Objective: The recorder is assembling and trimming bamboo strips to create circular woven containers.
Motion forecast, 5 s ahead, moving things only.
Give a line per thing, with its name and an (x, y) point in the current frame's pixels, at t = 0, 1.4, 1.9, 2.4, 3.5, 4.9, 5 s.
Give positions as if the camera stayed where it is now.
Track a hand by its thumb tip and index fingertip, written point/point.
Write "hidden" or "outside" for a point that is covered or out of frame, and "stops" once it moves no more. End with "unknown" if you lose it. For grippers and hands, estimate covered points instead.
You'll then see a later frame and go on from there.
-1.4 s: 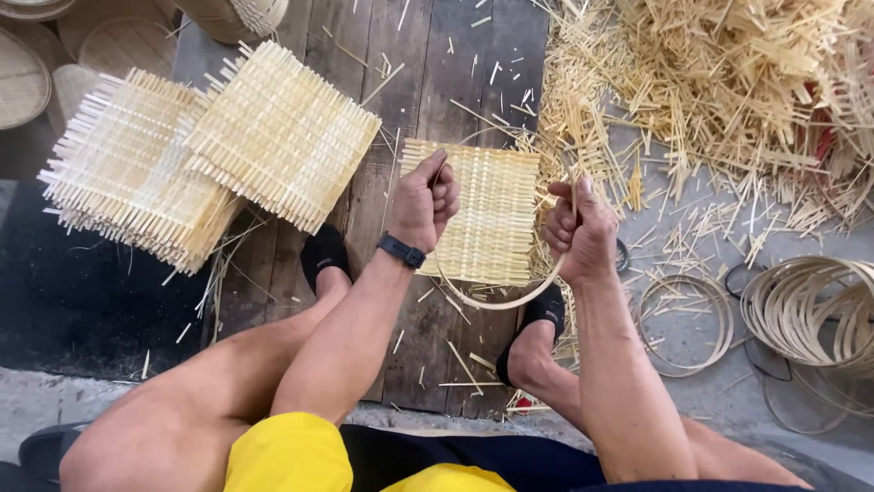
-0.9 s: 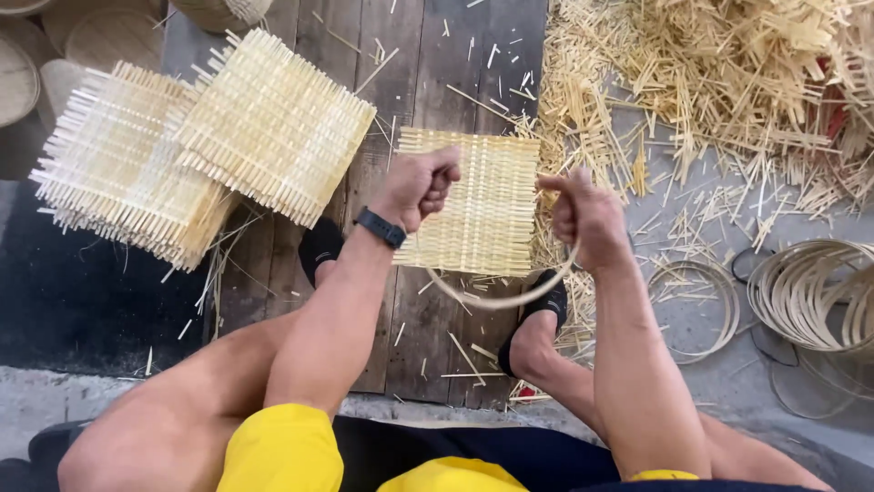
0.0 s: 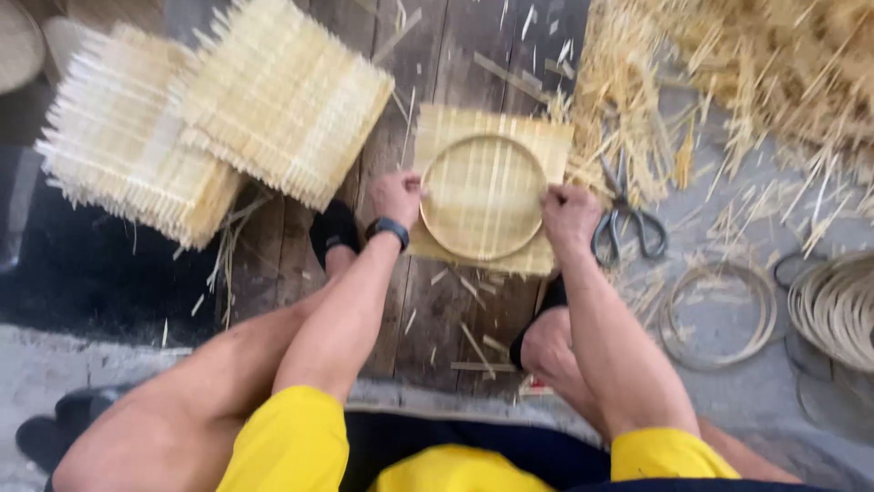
woven bamboo mat: (488, 189) (488, 189) (505, 144) (483, 170) (512, 174) (535, 152) (530, 157)
bamboo hoop: (483, 197) (484, 212) (492, 206) (478, 214) (466, 201) (487, 195) (483, 199)
round wooden mold: hidden hidden hidden hidden (471, 196) (493, 191) (490, 195)
large metal scissors: (624, 215) (624, 215) (624, 215) (624, 215) (598, 233) (560, 214) (559, 215)
left hand: (426, 191)/(419, 179) (425, 191)/(419, 185) (474, 139)/(486, 137) (474, 141)/(462, 157) (497, 217)/(450, 161) (507, 215)/(476, 148) (505, 220)/(476, 151)
right hand: (543, 199)/(550, 191) (534, 205)/(547, 185) (450, 246)/(451, 194) (496, 148)/(490, 157) (586, 269)/(602, 257) (571, 236)/(586, 226) (576, 238)/(588, 231)

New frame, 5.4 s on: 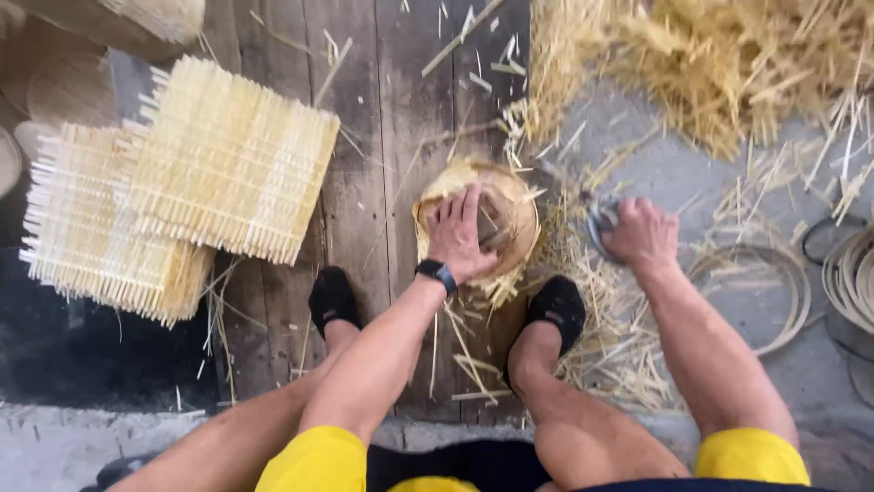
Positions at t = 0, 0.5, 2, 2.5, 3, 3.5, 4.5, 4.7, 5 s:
woven bamboo mat: (477, 223) (472, 224) (482, 233) (479, 233) (471, 230) (478, 234) (480, 240) (481, 241) (479, 249)
bamboo hoop: (477, 223) (471, 224) (482, 235) (479, 236) (471, 233) (478, 234) (480, 240) (481, 241) (479, 249)
round wooden mold: (483, 220) (480, 223) (484, 235) (482, 237) (473, 234) (480, 236) (482, 241) (480, 247) (477, 254)
large metal scissors: (590, 212) (568, 214) (550, 204) (562, 214) (561, 215) (568, 218) (650, 186) (663, 188) (660, 198)
left hand: (493, 255)/(472, 178) (496, 263)/(482, 183) (512, 254)/(502, 205) (490, 280)/(512, 236) (496, 283)/(518, 240) (489, 269)/(491, 200) (496, 258)/(510, 199) (482, 192)/(474, 173) (495, 197)/(490, 194)
right hand: (599, 221)/(626, 219) (593, 226)/(608, 226) (559, 230)/(587, 200) (580, 219)/(594, 212) (581, 219)/(594, 216) (589, 237)/(602, 217) (617, 191)/(643, 213) (624, 229)/(676, 215) (527, 238)/(530, 244)

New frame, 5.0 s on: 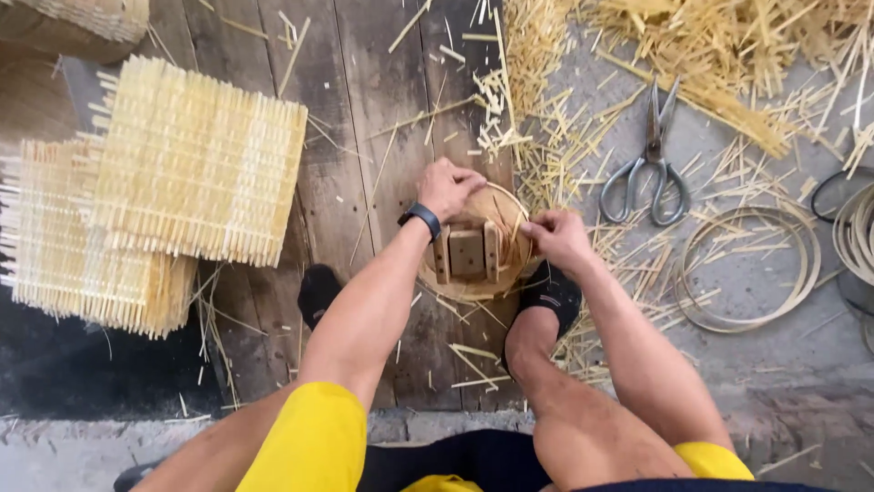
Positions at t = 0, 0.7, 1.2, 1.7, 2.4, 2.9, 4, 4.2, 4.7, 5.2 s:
woven bamboo mat: (472, 241) (470, 252) (475, 233) (464, 227) (477, 217) (445, 267) outside stops
bamboo hoop: (472, 241) (470, 252) (475, 233) (464, 227) (477, 217) (445, 267) outside stops
round wooden mold: (471, 246) (473, 253) (479, 227) (469, 218) (493, 237) (556, 245) (464, 212) (467, 210) (458, 208) hidden
woven bamboo mat: (202, 161) (202, 161) (202, 161) (202, 161) (202, 161) (202, 161) (199, 163) (197, 173) (170, 168) (447, 221)
left hand: (485, 184)/(480, 181) (424, 230)/(420, 224) (444, 258)/(450, 255) (458, 274)/(452, 256) (443, 232)/(452, 201) (404, 267)/(400, 270) (292, 221)/(230, 181) (292, 227)/(222, 180) (253, 210)/(226, 173) (415, 292)/(428, 262)
right hand: (522, 225)/(526, 231) (524, 246)/(526, 242) (529, 248)/(526, 247) (507, 259)/(513, 241) (496, 263)/(509, 228) (588, 284)/(566, 240) (515, 249)/(505, 256) (518, 248)/(509, 256) (519, 246)/(508, 249) (521, 216)/(526, 206)

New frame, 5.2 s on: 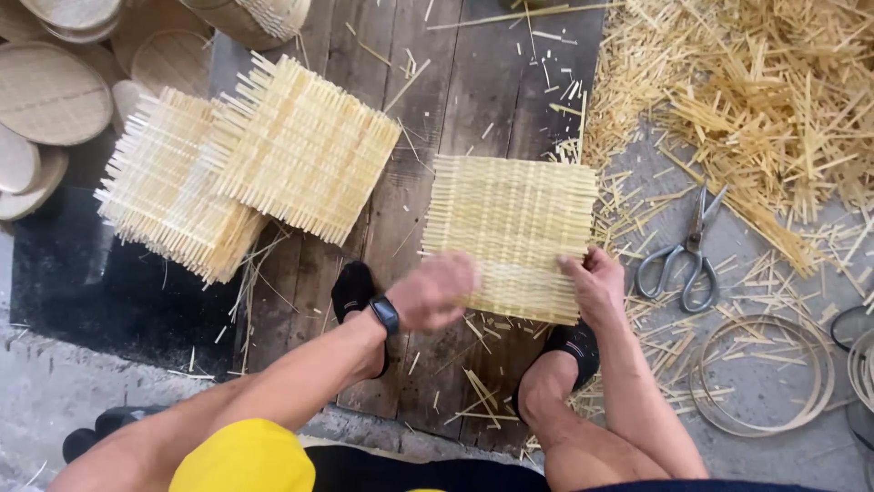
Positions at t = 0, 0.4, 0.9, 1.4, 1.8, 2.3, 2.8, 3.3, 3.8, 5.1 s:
woven bamboo mat: (509, 238) (520, 231) (525, 226) (525, 226) (525, 226) (520, 225) (528, 237) stops
bamboo hoop: (761, 374) (761, 374) (784, 365) (650, 230) (680, 223) (698, 219) (685, 224) (607, 413) (607, 418) (523, 230)
left hand: (455, 302)/(477, 275) (453, 235)/(451, 227) (440, 219)/(419, 199) (528, 175)/(541, 182) (534, 254)/(532, 230) (515, 272)/(522, 238) (566, 204)/(561, 173) (573, 261)/(589, 275) (533, 194)/(539, 266) (466, 216)/(460, 216)
right hand: (561, 258)/(565, 251) (571, 262)/(581, 255) (726, 373)/(729, 370) (588, 311)/(598, 289) (721, 233)/(713, 207) (671, 281)/(684, 265) (721, 305)/(734, 289) (595, 300)/(609, 288) (571, 265)/(565, 264) (595, 231)/(599, 215)

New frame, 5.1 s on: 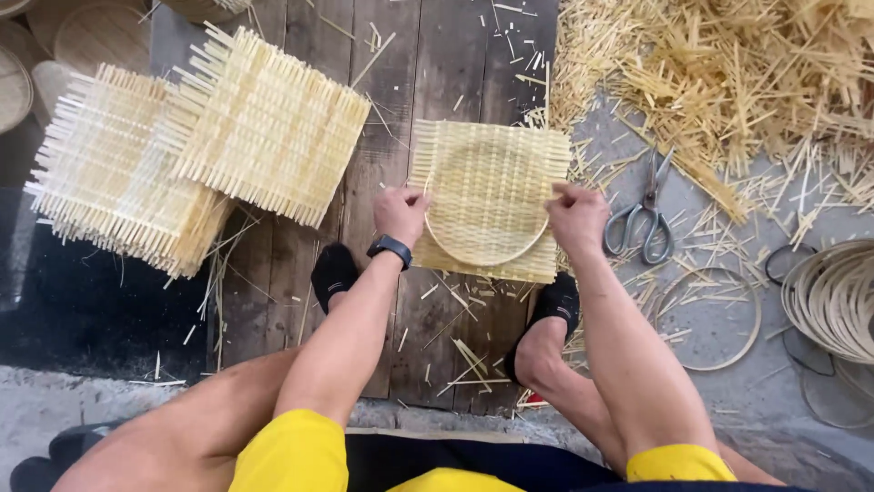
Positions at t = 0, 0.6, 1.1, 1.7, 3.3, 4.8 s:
large metal scissors: (646, 210) (646, 210) (646, 210) (646, 210) (646, 210) (539, 237)
bamboo hoop: (488, 202) (481, 199) (486, 204) (489, 208) (485, 201) (473, 213)
left hand: (426, 192)/(419, 191) (423, 191)/(416, 188) (428, 193)/(419, 189) (480, 152)/(487, 139) (491, 178)/(488, 149) (504, 234)/(478, 165)
right hand: (553, 202)/(556, 186) (542, 200)/(550, 192) (546, 205)/(557, 197) (443, 269)/(457, 216) (632, 138)/(632, 161) (550, 263)/(575, 260)

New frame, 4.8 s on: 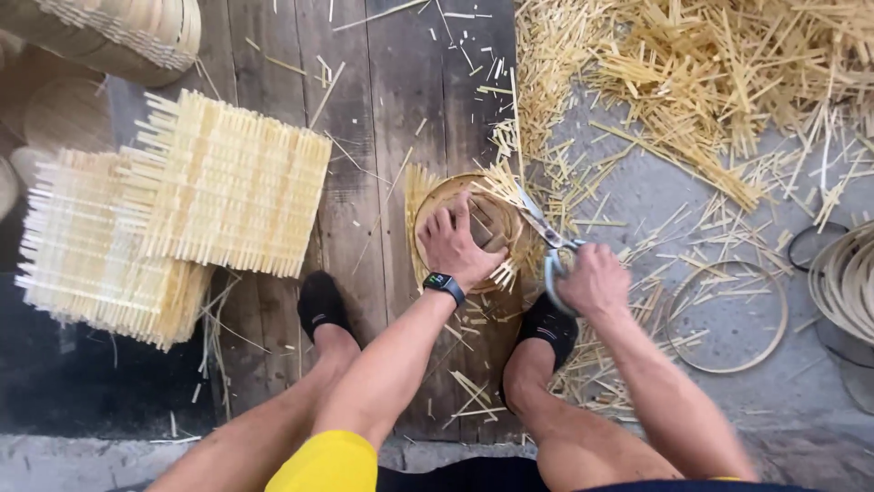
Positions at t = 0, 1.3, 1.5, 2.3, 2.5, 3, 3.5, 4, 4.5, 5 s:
round wooden mold: (472, 230) (477, 236) (478, 234) (480, 245) (472, 239) (478, 251) (474, 251) (470, 240) (469, 240) (472, 252)
large metal scissors: (550, 239) (554, 221) (551, 218) (556, 220) (553, 225) (543, 223) (540, 223) (541, 221) (557, 227) (546, 226)
woven bamboo mat: (464, 230) (473, 230) (476, 229) (477, 242) (470, 236) (475, 247) (470, 248) (469, 239) (467, 239) (470, 247)
bamboo hoop: (467, 232) (475, 236) (477, 234) (477, 244) (469, 239) (475, 250) (470, 248) (469, 239) (467, 239) (470, 248)
left hand: (503, 248)/(464, 185) (506, 282)/(493, 203) (494, 269)/(477, 197) (472, 292)/(510, 228) (510, 279)/(485, 209) (490, 285)/(498, 231) (465, 293)/(502, 256) (489, 269)/(444, 204) (463, 276)/(477, 202) (454, 278)/(504, 231)
right hand: (561, 268)/(589, 261) (566, 242)/(588, 227) (571, 234)/(588, 228) (568, 237)/(584, 219) (572, 246)/(589, 228) (566, 238)/(586, 222) (559, 240)/(575, 222) (556, 240)/(580, 225) (568, 240)/(593, 231) (564, 246)/(586, 226)

